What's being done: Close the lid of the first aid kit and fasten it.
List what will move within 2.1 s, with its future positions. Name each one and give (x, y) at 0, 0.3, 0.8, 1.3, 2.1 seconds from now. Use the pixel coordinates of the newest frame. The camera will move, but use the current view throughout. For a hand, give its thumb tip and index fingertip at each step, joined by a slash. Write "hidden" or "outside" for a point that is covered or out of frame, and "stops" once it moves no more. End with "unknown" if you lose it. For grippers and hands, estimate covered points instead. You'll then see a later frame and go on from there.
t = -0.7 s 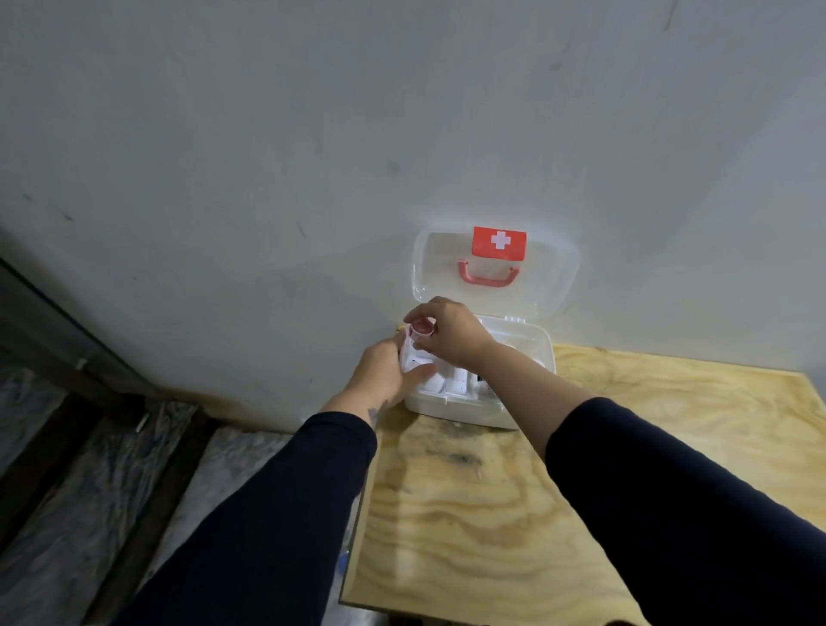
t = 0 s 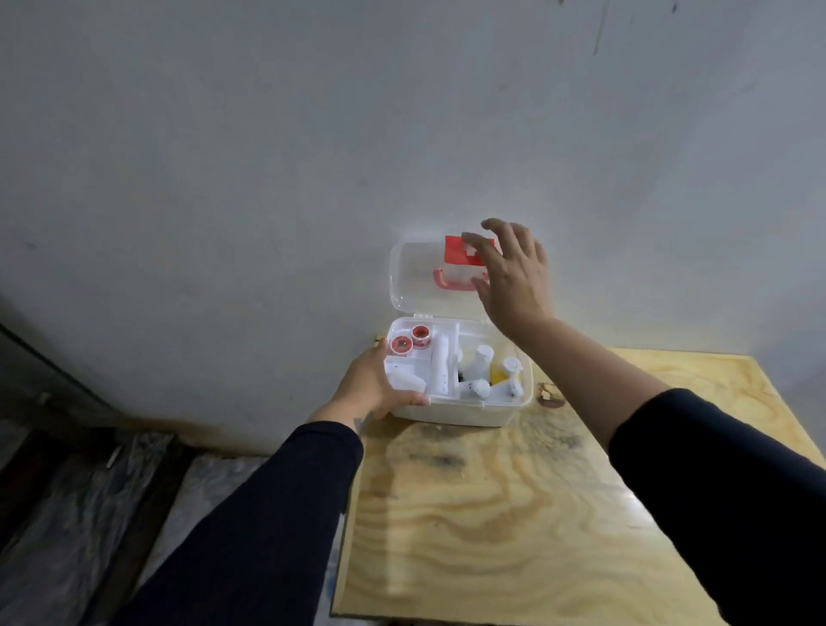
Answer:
clear first aid kit lid with red handle and latch: (458, 279) (468, 284) (465, 344) (463, 354) (465, 344)
left hand: (439, 407)/(411, 351) (453, 392)/(410, 344) (455, 341)/(438, 305) (459, 383)/(436, 315) (462, 373)/(444, 306)
right hand: (482, 277)/(472, 240) (494, 271)/(487, 254) (492, 385)/(481, 359) (483, 387)/(500, 332) (485, 379)/(500, 322)

